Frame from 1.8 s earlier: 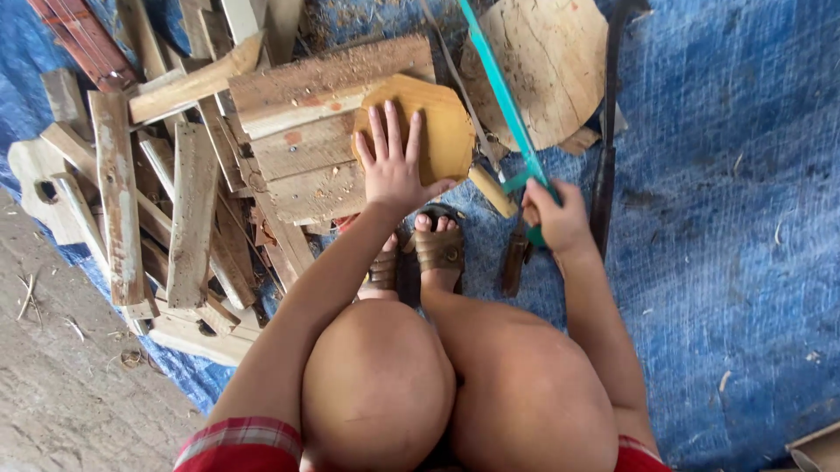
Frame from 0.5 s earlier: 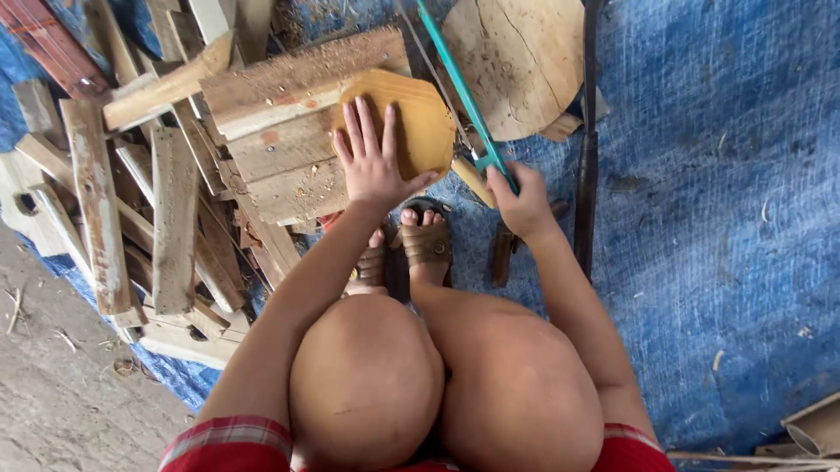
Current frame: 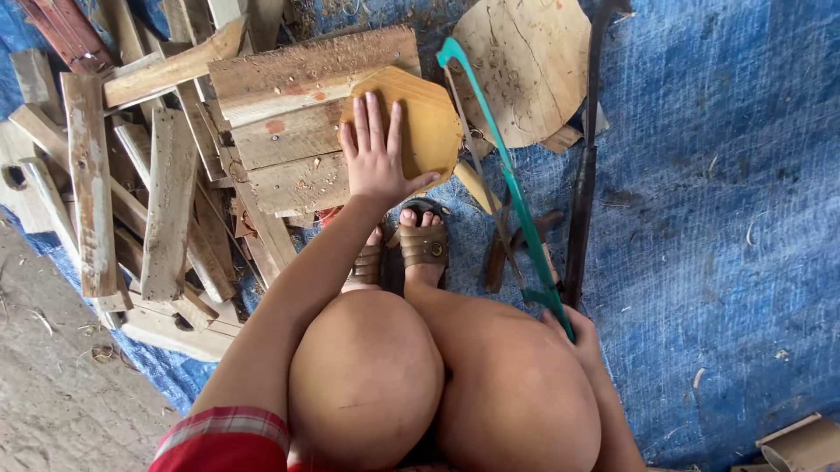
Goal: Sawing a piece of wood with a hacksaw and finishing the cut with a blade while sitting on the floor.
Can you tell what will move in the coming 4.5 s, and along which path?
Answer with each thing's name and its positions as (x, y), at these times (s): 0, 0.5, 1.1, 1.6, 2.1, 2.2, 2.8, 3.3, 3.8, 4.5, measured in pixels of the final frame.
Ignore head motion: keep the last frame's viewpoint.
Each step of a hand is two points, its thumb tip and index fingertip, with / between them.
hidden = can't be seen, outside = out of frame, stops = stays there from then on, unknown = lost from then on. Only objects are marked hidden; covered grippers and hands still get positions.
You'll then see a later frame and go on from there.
teal hacksaw: (509, 177) (510, 165) (496, 161) (477, 105) (478, 92) (482, 110) (487, 116) (489, 126) (471, 98) (511, 186)
right hand: (544, 311)/(545, 334) (569, 289)/(565, 316) (543, 290)/(544, 306) (521, 225)/(514, 248) (510, 207)/(501, 227) (515, 231)/(510, 254) (521, 241)/(517, 266) (514, 257)/(516, 279) (508, 219)/(506, 239) (550, 328)/(543, 320)

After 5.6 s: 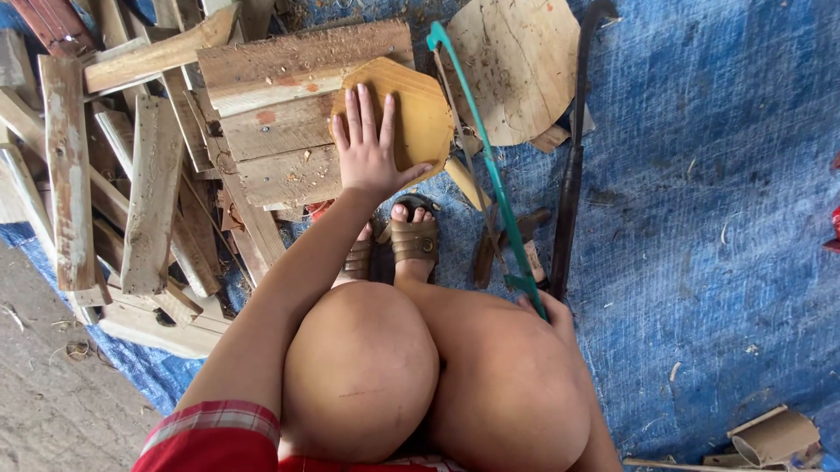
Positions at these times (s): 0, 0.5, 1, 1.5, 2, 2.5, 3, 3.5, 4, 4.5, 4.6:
teal hacksaw: (491, 164) (465, 97) (475, 98) (491, 103) (458, 50) (485, 87) (511, 138) (508, 119) (468, 48) (482, 69) (498, 72)
yellow octagonal wood piece: (395, 118) (388, 110) (391, 110) (391, 105) (394, 102) (400, 107) (395, 107) (396, 92) stops
left hand: (435, 167)/(390, 94) (438, 155)/(383, 91) (439, 155)/(387, 91) (439, 154)/(392, 84) (439, 153)/(392, 79) (439, 155)/(397, 81) (435, 154)/(396, 82) (434, 158)/(407, 77) (431, 151)/(401, 72) (430, 145)/(399, 71) (425, 152)/(400, 78)
right hand: (519, 299)/(522, 311) (506, 206)/(506, 223) (514, 202)/(512, 220) (520, 195)/(516, 215) (484, 153)/(483, 171) (494, 209)/(494, 229) (541, 271)/(535, 281) (554, 212)/(556, 244) (488, 145)/(483, 173) (485, 177)/(484, 191) (501, 174)/(490, 192)

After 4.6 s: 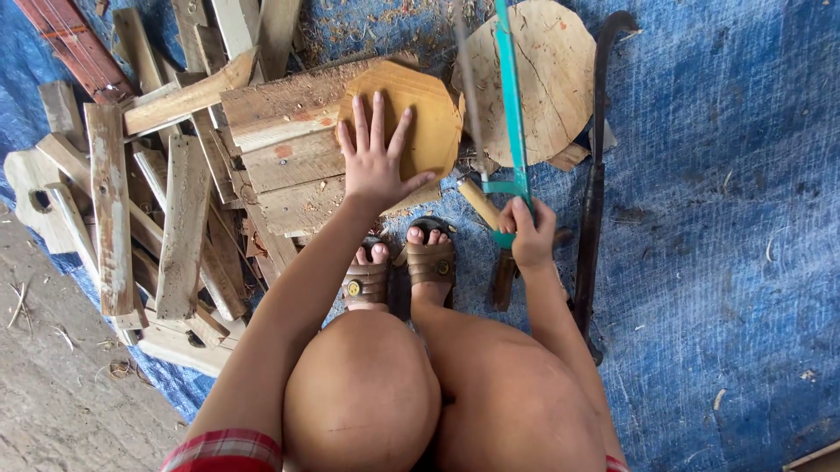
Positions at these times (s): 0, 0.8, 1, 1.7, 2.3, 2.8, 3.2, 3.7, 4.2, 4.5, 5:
yellow octagonal wood piece: (400, 122) (400, 148) (400, 145) (403, 146) (401, 146) (408, 158) (394, 125) (400, 135) (408, 124) (408, 123) (419, 129)
long hooked machete: (597, 165) (597, 165) (597, 165) (597, 165) (597, 165) (597, 168) (598, 164) (622, 180) (492, 192) (480, 190) (484, 187)
left hand: (437, 179)/(409, 108) (423, 186)/(415, 134) (422, 185)/(415, 134) (422, 184)/(416, 134) (392, 151)/(340, 82) (392, 149)/(354, 120) (366, 138)/(354, 109) (390, 151)/(368, 125) (390, 147)/(372, 131) (391, 147)/(377, 132) (404, 158)/(396, 146)
right hand: (514, 198)/(504, 215) (512, 203)/(529, 198) (494, 165)/(491, 166) (467, 129)/(463, 143) (550, 179)/(552, 185) (591, 222)/(608, 222) (582, 182)/(603, 189) (616, 193)/(599, 196) (492, 205)/(485, 218) (479, 205)/(475, 220) (482, 199)/(478, 224)

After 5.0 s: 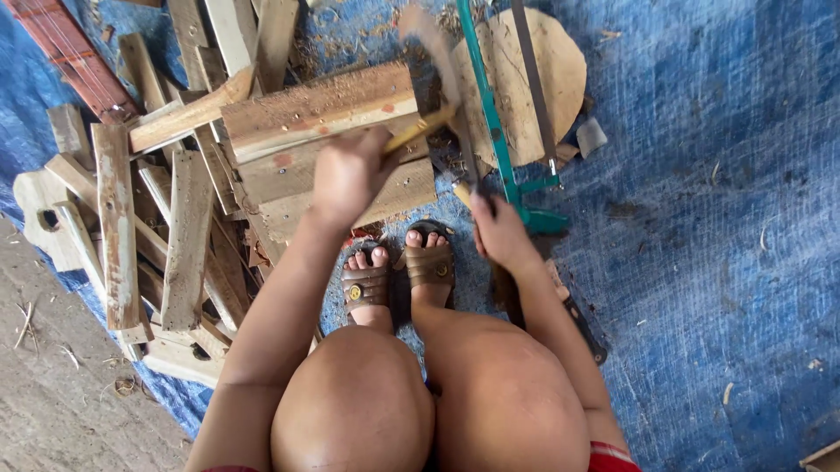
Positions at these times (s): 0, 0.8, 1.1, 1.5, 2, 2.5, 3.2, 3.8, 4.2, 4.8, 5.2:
long hooked machete: (476, 186) (469, 182) (540, 164) (463, 184) (501, 171) (466, 177) (496, 177) (471, 184) (475, 188) (462, 185) (494, 175)
left hand: (397, 160)/(389, 149) (396, 162)/(383, 153) (394, 160)/(380, 152) (392, 162)/(371, 152) (389, 163)/(370, 155) (394, 165)/(373, 159) (403, 164)/(384, 157) (406, 162)/(385, 158) (385, 160)/(359, 154) stops
right hand: (475, 197)/(472, 223) (476, 196)/(458, 220) (532, 183)/(510, 197) (463, 196)/(462, 222) (492, 192)/(488, 205) (469, 199)/(473, 209) (478, 202)/(488, 206) (473, 204)/(470, 214) (480, 199)/(479, 222) (457, 202)/(449, 205) (478, 193)/(483, 196)

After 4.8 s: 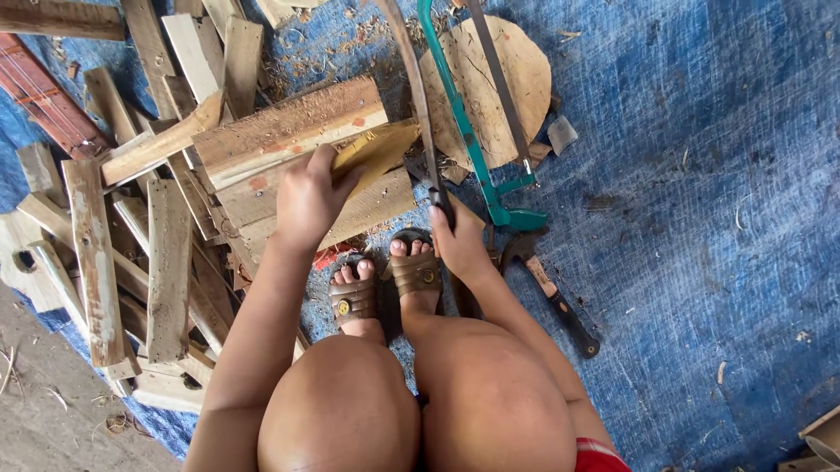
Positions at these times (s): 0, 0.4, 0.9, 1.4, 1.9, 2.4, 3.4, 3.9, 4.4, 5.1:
yellow octagonal wood piece: (373, 153) (374, 153) (367, 155) (373, 153) (387, 157) (380, 146) (384, 152) (368, 156) (376, 156) (297, 168)
long hooked machete: (437, 191) (466, 180) (439, 191) (470, 179) (442, 192) (438, 177) (440, 181) (434, 190) (476, 170) (441, 176)
left hand: (362, 175)/(337, 167) (363, 173)/(337, 171) (358, 176)/(331, 176) (363, 174)/(338, 170) (378, 180)/(355, 178) (378, 170)/(351, 173) (379, 178)/(352, 187) (362, 174)/(335, 169) (371, 177)/(347, 178) (298, 191)/(270, 195)
right hand: (434, 209)/(427, 212) (452, 198)/(459, 201) (443, 201)/(439, 228) (474, 196)/(468, 218) (444, 209)/(454, 219) (430, 195)/(440, 204) (432, 196)/(446, 202) (432, 201)/(429, 227) (470, 191)/(462, 204) (436, 198)/(436, 212)

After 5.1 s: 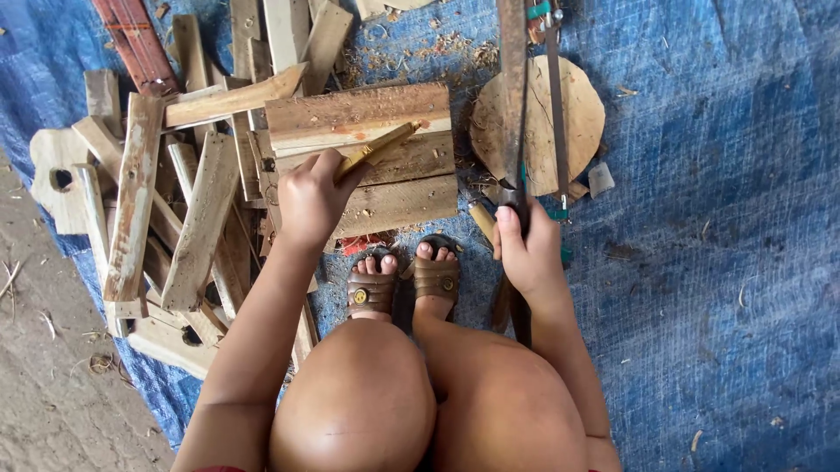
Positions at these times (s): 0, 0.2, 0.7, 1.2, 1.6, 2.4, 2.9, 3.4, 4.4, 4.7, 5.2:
yellow octagonal wood piece: (373, 149) (379, 150) (367, 147) (364, 160) (355, 152) (347, 155) (359, 160) (358, 148) (372, 189) (393, 192) (405, 200)
long hooked machete: (512, 187) (454, 186) (443, 189) (435, 196) (432, 195) (449, 182) (426, 190) (419, 174) (457, 216) (488, 204) (574, 211)
left hand: (367, 171)/(342, 169) (370, 172)/(346, 169) (359, 167)/(332, 172) (357, 179)/(331, 181) (348, 170)/(321, 171) (340, 170)/(309, 173) (354, 178)/(323, 176) (356, 168)/(327, 176) (361, 166)/(338, 162) (383, 167)/(364, 168) (399, 174)/(383, 172)
right hand: (504, 207)/(497, 220) (447, 205)/(459, 216) (440, 205)/(443, 238) (429, 213)/(442, 239) (431, 204)/(430, 232) (452, 194)/(441, 224) (420, 206)/(436, 220) (417, 196)/(440, 204) (465, 229)/(454, 253) (488, 216)/(473, 234) (553, 222)/(570, 231)

